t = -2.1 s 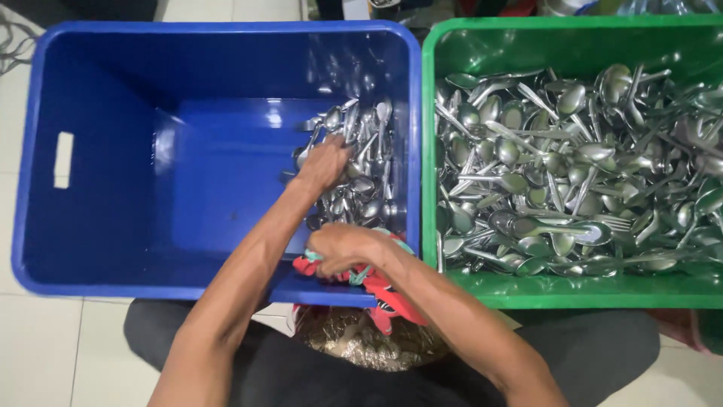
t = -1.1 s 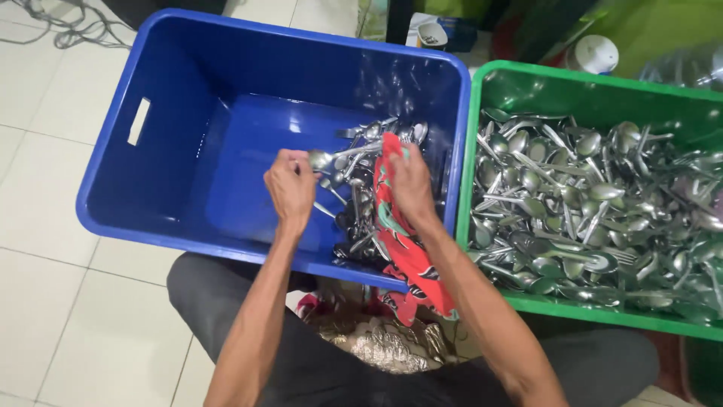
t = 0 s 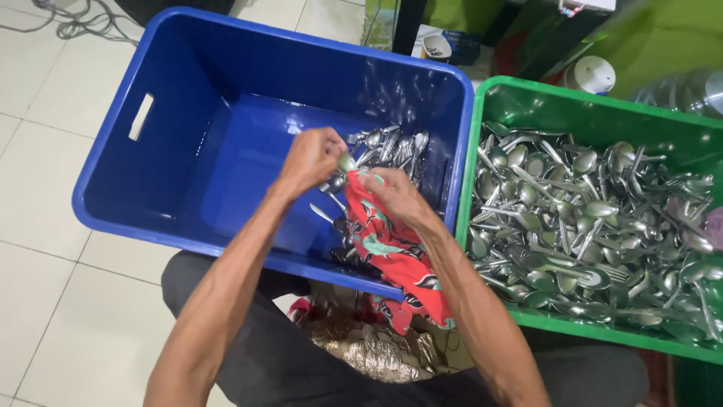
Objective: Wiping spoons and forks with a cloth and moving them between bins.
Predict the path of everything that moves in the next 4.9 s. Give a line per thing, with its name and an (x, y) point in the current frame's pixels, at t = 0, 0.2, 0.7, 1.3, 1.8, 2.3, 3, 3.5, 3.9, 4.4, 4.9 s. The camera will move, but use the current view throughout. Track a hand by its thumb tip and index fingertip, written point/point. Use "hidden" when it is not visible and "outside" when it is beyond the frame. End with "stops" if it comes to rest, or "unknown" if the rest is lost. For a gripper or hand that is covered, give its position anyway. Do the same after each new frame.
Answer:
red and teal patterned cloth: (393, 249) (393, 251) (405, 251) (396, 246) (406, 264) (408, 262) (409, 264) (408, 254) (407, 250) (404, 242) (409, 253)
long-handled steel spoon: (351, 171) (343, 160) (399, 110) (335, 135) (352, 179) (359, 184) (352, 191) (361, 179) (353, 182) (361, 179) (380, 187)
left hand: (340, 151)/(345, 152) (328, 133)/(332, 135) (395, 194)/(390, 177) (350, 143)/(370, 143) (345, 183)/(355, 204) (348, 191)/(364, 202) (347, 200)/(357, 206) (350, 200)/(354, 200) (346, 204)/(355, 198) (351, 195)/(366, 200) (366, 200)/(381, 217)
right hand: (363, 186)/(362, 190) (365, 189)/(364, 197) (401, 153)/(395, 157) (364, 175)/(364, 186) (357, 167)/(361, 169) (360, 169)/(366, 172) (360, 169)/(352, 160) (382, 152)/(381, 152) (398, 152)/(400, 153) (413, 157)/(405, 155) (395, 141)/(390, 162)

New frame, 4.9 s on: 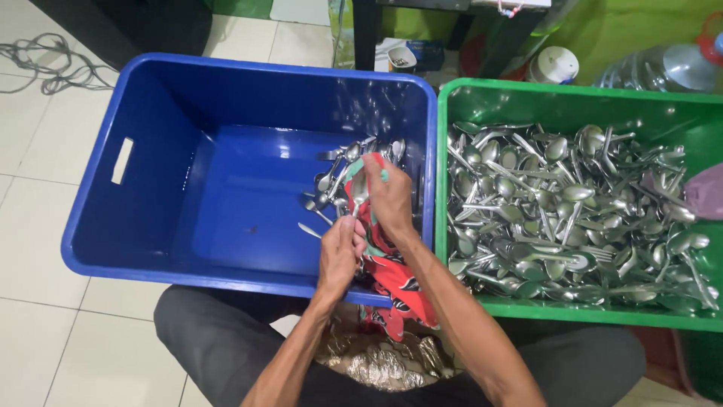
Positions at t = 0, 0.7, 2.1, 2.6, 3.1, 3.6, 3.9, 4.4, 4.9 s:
red and teal patterned cloth: (391, 266) (372, 259) (390, 276) (393, 281) (388, 270) (390, 284) (389, 298) (382, 301) (389, 295)
long-handled steel spoon: (357, 205) (333, 196) (333, 208) (328, 211) (351, 208) (269, 182) hidden hidden hidden
left hand: (346, 219)/(363, 234) (335, 170)/(355, 170) (327, 205)/(340, 234) (323, 224)/(334, 214) (351, 225)/(354, 212) (220, 148)/(237, 142) (419, 104)/(427, 93) (368, 197)/(374, 194) (330, 174)/(327, 171)
right hand: (365, 159)/(363, 180) (332, 209)/(334, 206) (343, 196)/(344, 187) (345, 192)/(340, 185) (347, 185)/(347, 190) (334, 235)/(338, 231) (337, 246)/(343, 244) (337, 260)/(337, 258) (343, 247)/(339, 232)

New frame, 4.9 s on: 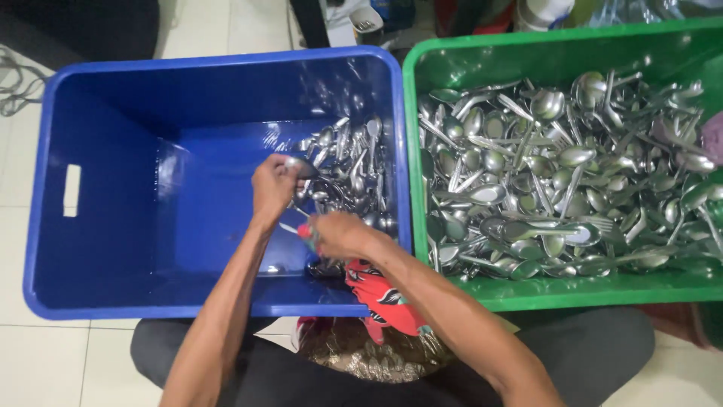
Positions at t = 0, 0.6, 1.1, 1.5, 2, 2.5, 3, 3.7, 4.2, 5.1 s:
red and teal patterned cloth: (380, 292) (381, 276) (378, 273) (376, 282) (384, 292) (371, 271) (363, 273) (377, 305) (352, 276) (357, 267)
short steel soup spoon: (298, 168) (300, 209) (277, 210) (264, 197) (290, 212) (316, 201) (284, 202) (280, 211) (282, 207) (296, 216)
left hand: (300, 169)/(296, 166) (299, 208)/(298, 207) (277, 199)/(275, 197) (248, 177)/(261, 182) (304, 214)/(314, 192) (323, 212)/(333, 206) (287, 180)/(307, 161) (281, 177)/(300, 175) (273, 178)/(295, 178) (276, 177)/(307, 164)
right hand: (323, 249)/(318, 231) (337, 179)/(330, 167) (329, 174)/(316, 160) (308, 209)/(303, 196) (304, 210)/(303, 204) (320, 178)/(316, 179) (310, 196)/(298, 195) (299, 234)/(293, 238) (308, 223)/(298, 219) (323, 185)/(323, 167)

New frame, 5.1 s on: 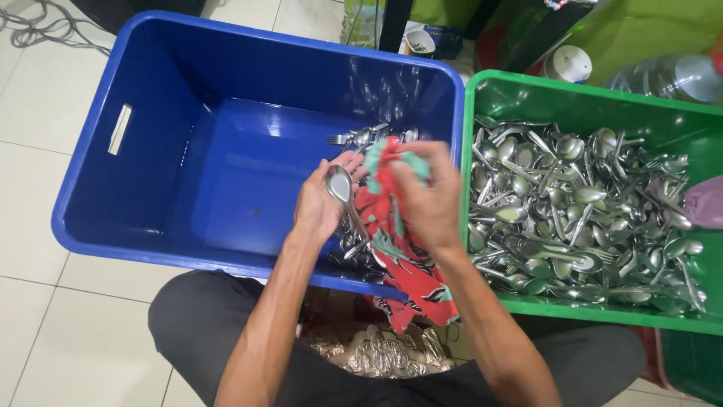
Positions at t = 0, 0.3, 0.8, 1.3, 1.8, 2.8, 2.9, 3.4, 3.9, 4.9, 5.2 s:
red and teal patterned cloth: (401, 243) (404, 285) (410, 251) (407, 277) (411, 281) (416, 229) (417, 234) (509, 286) (438, 323) (473, 280) (515, 278)
short steel soup spoon: (342, 192) (339, 178) (360, 181) (346, 178) hidden hidden (551, 220) stops
left hand: (323, 156)/(349, 152) (334, 166)/(351, 159) (341, 168)/(338, 161) (339, 159)/(354, 148) (340, 153)/(368, 153) (379, 188)/(383, 205) (383, 181)/(397, 193) (453, 278)/(477, 255) (512, 234)/(531, 173) (493, 252)/(450, 218) (507, 247)/(534, 248)
right hand: (386, 166)/(390, 150) (346, 211)/(336, 201) (415, 168)/(411, 167) (355, 211)/(360, 179) (348, 179)/(347, 184) (455, 141)/(422, 153) (454, 148)/(421, 158) (556, 279)/(507, 280) (548, 258)/(561, 234) (490, 293)/(488, 261) (501, 290)/(513, 247)

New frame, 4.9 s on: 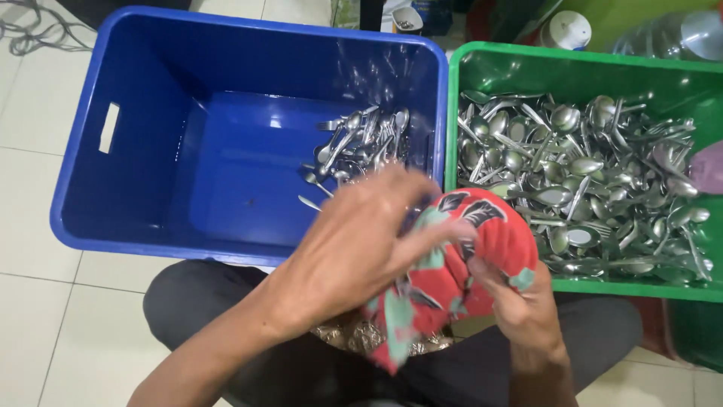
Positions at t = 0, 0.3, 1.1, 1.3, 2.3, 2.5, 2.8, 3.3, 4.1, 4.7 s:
red and teal patterned cloth: (458, 262) (497, 258) (398, 219) (391, 216) (401, 230) (400, 226) (396, 226) (411, 244) (403, 226) (409, 242)
round-bowled steel spoon: hidden hidden hidden (307, 170) (309, 139) (304, 111) (329, 146) (338, 158) (339, 147) (331, 159)
left hand: (465, 233)/(427, 200) (482, 227)/(509, 226) (337, 191)/(336, 193) (314, 195)/(310, 199) (295, 170)/(293, 160) (294, 149)/(292, 146) (308, 177)/(321, 188) (329, 177)/(338, 198) (316, 174)/(335, 191) (327, 181)/(334, 189)
right hand: (480, 274)/(476, 242) (489, 271)/(500, 226) (389, 124)/(390, 120) (391, 126)/(387, 139) (379, 121)/(380, 113) (385, 119)/(389, 112) (369, 127)/(370, 118) (348, 144)/(355, 148) (393, 116)/(394, 113) (343, 150)/(331, 138)

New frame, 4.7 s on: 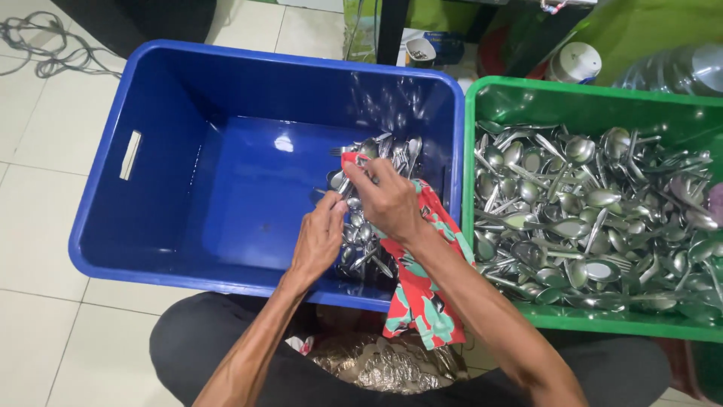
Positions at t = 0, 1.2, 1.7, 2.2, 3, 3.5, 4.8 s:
red and teal patterned cloth: (421, 269) (417, 255) (406, 272) (418, 266) (421, 270) (424, 272) (404, 278)
round-bowled steel spoon: (345, 184) (358, 141) (301, 140) (353, 181) (332, 174) (345, 204) (322, 190)
left hand: (340, 206)/(347, 214) (403, 213)/(406, 216) (312, 163)/(322, 150) (342, 184)/(358, 214) (333, 188)/(348, 186) (347, 212)/(355, 220) (327, 177)/(330, 179)
right hand: (356, 176)/(344, 164) (396, 145)/(396, 146) (329, 194)/(337, 199) (368, 153)/(367, 158) (379, 158)/(377, 154) (342, 190)/(343, 188) (351, 217)/(357, 220)

